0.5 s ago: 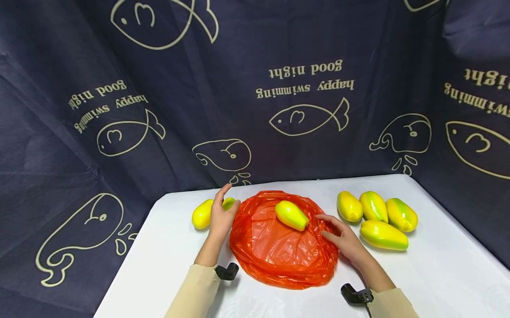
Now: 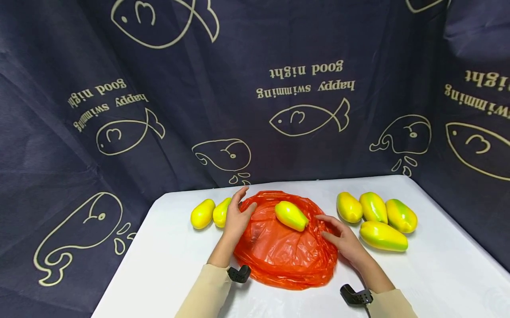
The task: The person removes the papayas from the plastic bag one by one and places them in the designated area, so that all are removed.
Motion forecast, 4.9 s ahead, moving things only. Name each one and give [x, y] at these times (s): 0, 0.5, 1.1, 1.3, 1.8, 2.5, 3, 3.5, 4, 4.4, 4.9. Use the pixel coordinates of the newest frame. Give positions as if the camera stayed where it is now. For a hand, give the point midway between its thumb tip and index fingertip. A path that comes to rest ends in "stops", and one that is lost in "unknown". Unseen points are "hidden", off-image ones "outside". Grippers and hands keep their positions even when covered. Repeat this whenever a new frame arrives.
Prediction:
yellow-green papaya: [292, 216] [292, 216] [292, 216] [292, 216] [293, 217] [293, 217] [293, 218] [294, 219] [292, 218] [289, 213] [275, 209]
left hand: [252, 195] [268, 201] [281, 205] [285, 207] [289, 207] [291, 210] [291, 211] [290, 212] [288, 211] [284, 207] [269, 204]

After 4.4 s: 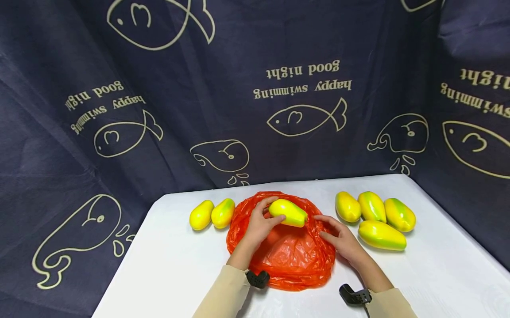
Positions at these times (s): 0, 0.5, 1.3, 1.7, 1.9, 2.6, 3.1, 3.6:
yellow-green papaya: [288, 213] [273, 209] [237, 213] [229, 219] [225, 221] [214, 228] [210, 236] [209, 237]
left hand: [282, 207] [267, 204] [230, 209] [221, 215] [217, 218] [206, 225] [202, 232] [201, 234]

